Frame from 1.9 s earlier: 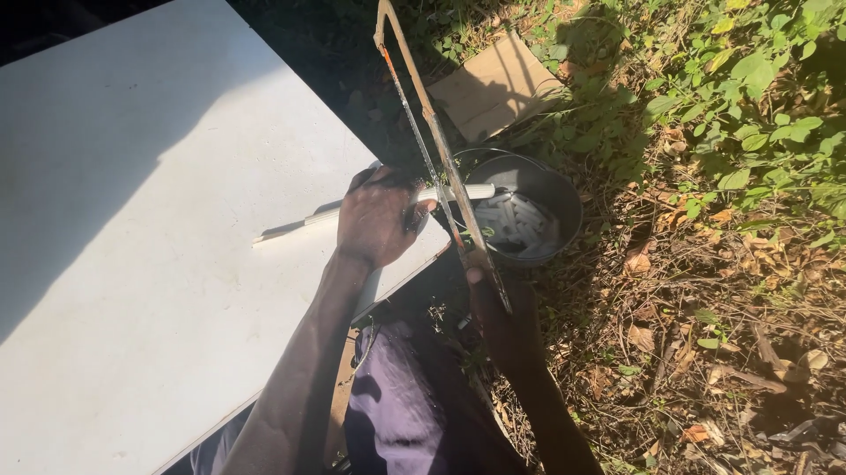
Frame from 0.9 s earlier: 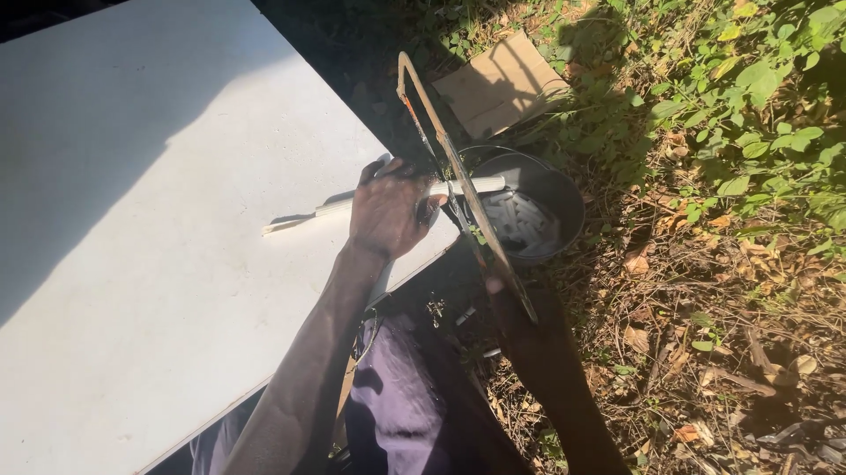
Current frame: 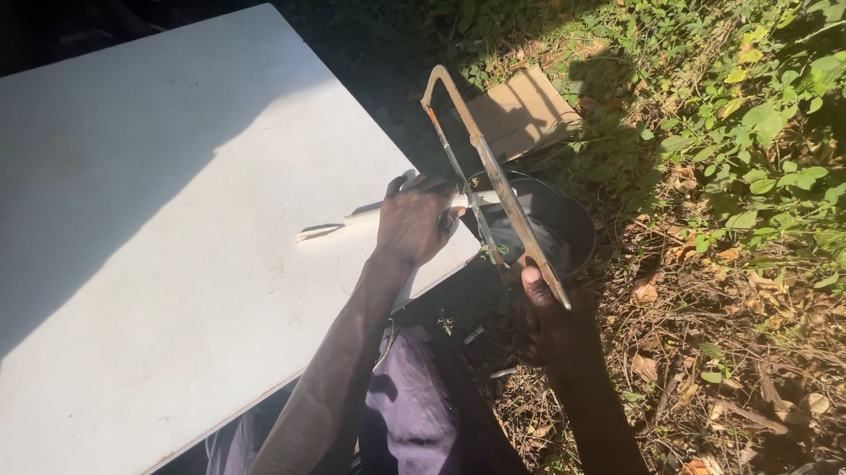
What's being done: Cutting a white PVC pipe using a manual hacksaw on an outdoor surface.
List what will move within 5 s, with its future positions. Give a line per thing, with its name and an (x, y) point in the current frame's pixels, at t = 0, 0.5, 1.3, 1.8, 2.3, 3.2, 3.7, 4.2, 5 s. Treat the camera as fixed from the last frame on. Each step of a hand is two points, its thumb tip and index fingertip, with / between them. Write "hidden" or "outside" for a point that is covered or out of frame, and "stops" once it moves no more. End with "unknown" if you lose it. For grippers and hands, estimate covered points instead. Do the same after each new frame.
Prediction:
metal hacksaw with orange blade: (489, 185) (446, 192) (405, 214) (405, 214) (405, 214) (405, 214) (405, 214) (465, 182) (478, 198)
white PVC pipe: (407, 215) (315, 196) (344, 221) (347, 239) (337, 233) (331, 246) (331, 249) (348, 224) (434, 216)
short white PVC pipe piece: hidden hidden hidden (493, 220) (537, 365) hidden hidden hidden hidden
left hand: (457, 210)/(450, 205) (347, 168)/(348, 155) (400, 226)/(390, 214) (432, 229)/(403, 249) (395, 235)/(388, 241) (386, 246)/(397, 202) (341, 263)/(331, 221) (350, 240)/(349, 222) (451, 223)/(450, 226)
right hand: (531, 266)/(541, 324) (468, 275)/(478, 316) (438, 264)/(456, 204) (476, 230)/(502, 229) (538, 352)/(533, 349) (551, 314)/(538, 308) (436, 330)/(445, 280) (507, 262)/(505, 269) (514, 304)/(502, 338)

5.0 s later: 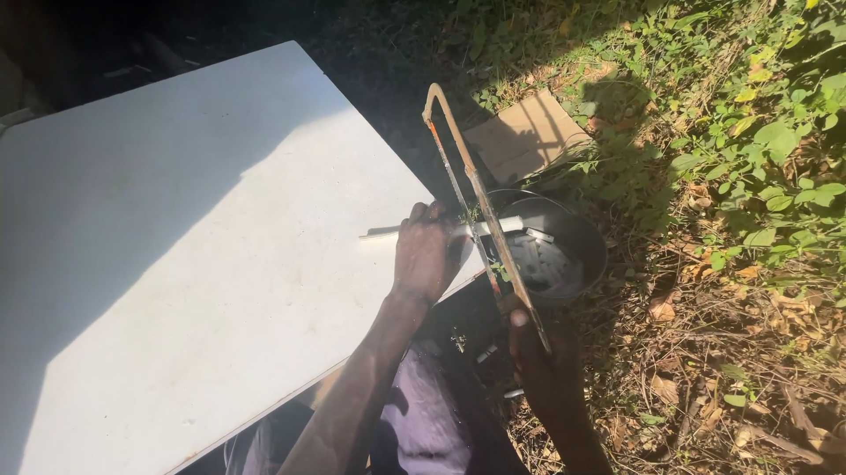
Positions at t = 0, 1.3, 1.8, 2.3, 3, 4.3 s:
metal hacksaw with orange blade: (481, 214) (476, 210) (475, 209) (476, 209) (470, 212) (483, 232)
left hand: (458, 239)/(456, 242) (422, 240)/(448, 201) (423, 240)/(423, 213) (438, 237)/(436, 226) (458, 233)/(449, 232) (455, 237)/(454, 228)
right hand: (515, 314)/(505, 348) (506, 305)/(509, 312) (505, 305)/(517, 350) (504, 309)/(515, 349) (498, 307)/(507, 346) (523, 318)/(525, 365)

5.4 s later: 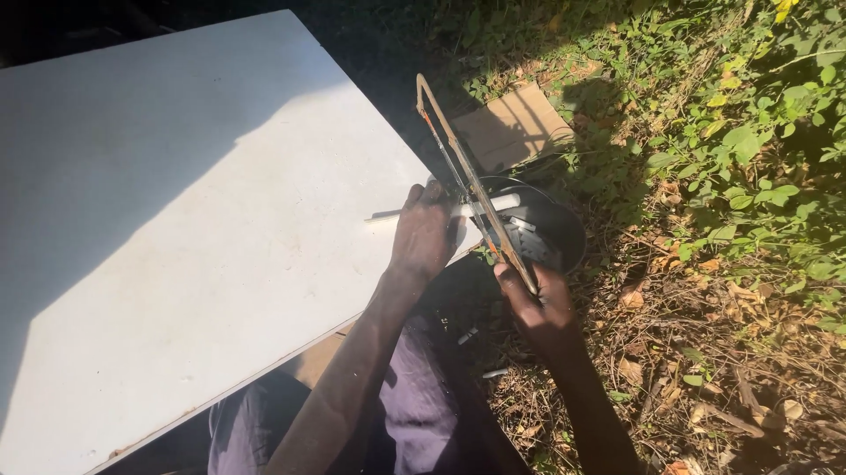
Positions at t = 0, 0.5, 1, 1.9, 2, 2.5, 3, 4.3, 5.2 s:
metal hacksaw with orange blade: (473, 182) (486, 229) (486, 221) (473, 198) (486, 216) (478, 208) (481, 228) (470, 206) (471, 200)
white PVC pipe: (443, 211) (436, 205) (434, 206) (431, 200) (434, 198) (429, 194) stops
left hand: (457, 217)/(453, 205) (448, 212)/(440, 235) (442, 207)/(443, 210) (443, 205)/(441, 200) (443, 206)/(438, 214) (442, 205)/(438, 216) (426, 198)/(439, 196) (437, 198)/(437, 188) (442, 201)/(442, 192)
right hand: (503, 262)/(505, 300) (517, 337)/(531, 377) (514, 313)/(526, 367) (513, 305)/(535, 364) (514, 308)/(534, 368) (507, 305)/(522, 355) (512, 321)/(540, 382) (500, 293)/(511, 339) (507, 295)/(512, 342)

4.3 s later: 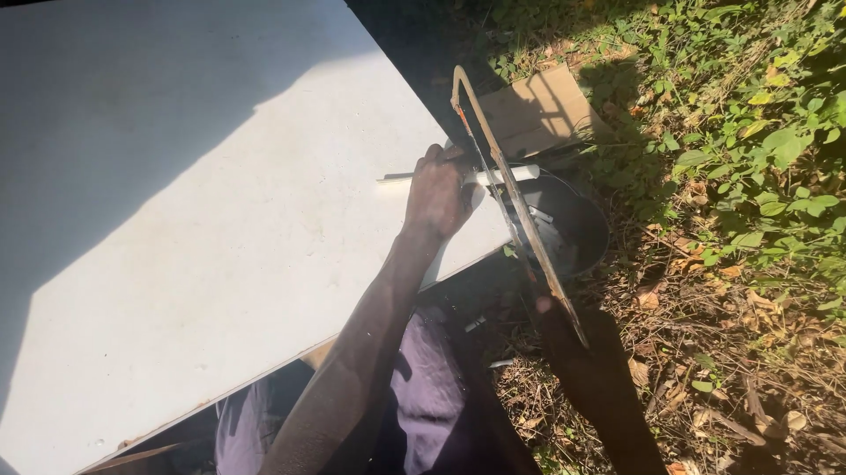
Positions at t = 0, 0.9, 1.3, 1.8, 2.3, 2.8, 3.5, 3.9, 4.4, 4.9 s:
metal hacksaw with orange blade: (510, 198) (514, 192) (509, 173) (519, 182) (529, 186) (548, 230) (534, 188) (545, 202) (544, 228) (540, 229)
white PVC pipe: (457, 179) (461, 179) (469, 184) (477, 192) (490, 205) stops
left hand: (470, 185)/(470, 175) (476, 189)/(475, 179) (482, 193)/(483, 185) (490, 198)/(488, 191) (503, 213)/(499, 211) (508, 215)/(499, 203) (511, 209)/(504, 199) (503, 211)/(501, 208) (509, 212)/(500, 209) (506, 214)/(500, 202)
right hand: (536, 293)/(542, 342) (545, 297)/(545, 346) (542, 273)/(541, 313) (544, 287)/(552, 333) (548, 284)/(546, 326) (571, 336)/(582, 403) (547, 289)/(550, 348) (554, 308)/(559, 368) (556, 338)/(578, 396) (555, 353)/(551, 374)

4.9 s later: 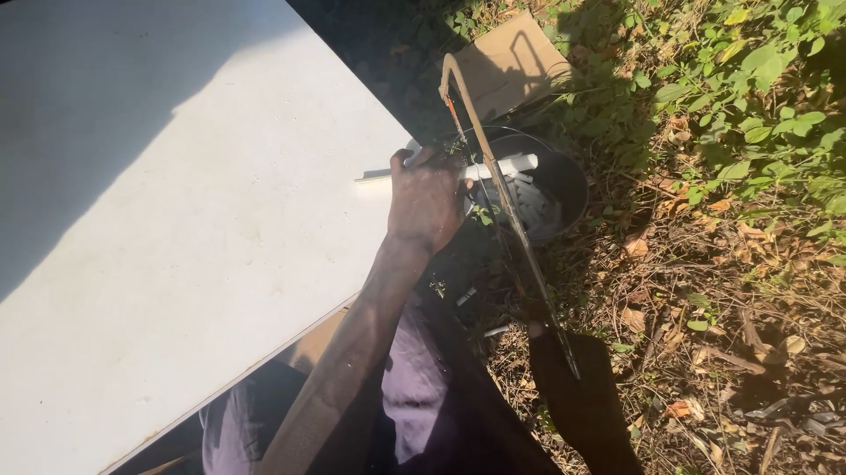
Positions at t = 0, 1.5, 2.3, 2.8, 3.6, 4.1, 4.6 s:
metal hacksaw with orange blade: (501, 201) (512, 187) (496, 187) (501, 200) (515, 163) (487, 172) (490, 156)
left hand: (467, 188)/(459, 176) (463, 187)/(457, 187) (452, 195)/(454, 190) (451, 192)/(451, 194) (455, 189)/(453, 192) stops
right hand: (530, 331)/(531, 353) (544, 314)/(559, 368) (506, 326)/(522, 316) (502, 339)/(524, 331) (538, 283)/(554, 338) (521, 289)/(537, 331) (516, 277)/(515, 302)

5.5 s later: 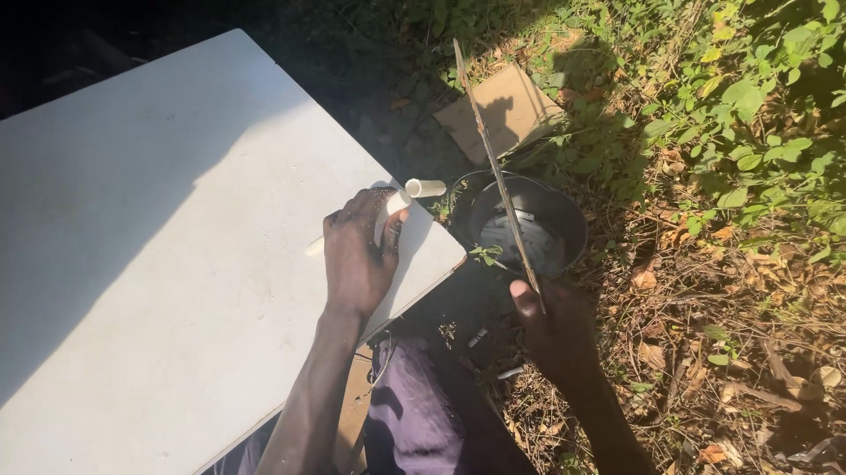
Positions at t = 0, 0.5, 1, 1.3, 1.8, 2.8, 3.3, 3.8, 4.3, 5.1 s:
metal hacksaw with orange blade: (500, 178) (382, 215) (376, 206) (376, 206) (376, 206) (376, 206) (376, 206) (376, 216) (497, 153) (447, 207)
white PVC pipe: (362, 224) (282, 234) (330, 280) (439, 299) (505, 307) (450, 239) (446, 260) (344, 244) (375, 222) (431, 220)
short white PVC pipe piece: (426, 189) (316, 192) (405, 243) (540, 323) (571, 331) hidden hidden hidden hidden hidden
left hand: (396, 209)/(398, 202) (304, 214)/(301, 208) (393, 266)/(391, 256) (476, 333)/(492, 326) (530, 328)/(529, 336) (424, 222)/(413, 219) (428, 277)/(418, 285) (328, 267)/(332, 266) (365, 251)/(356, 237) (430, 225)/(426, 238)
right hand: (520, 289)/(519, 301) (390, 285)/(425, 293) (411, 276)/(404, 221) (518, 336)/(508, 326) (546, 327)/(543, 311) (540, 265)/(511, 242) (491, 254)/(500, 216) (444, 314)/(421, 283) (530, 279)/(537, 268) (499, 317)/(489, 340)

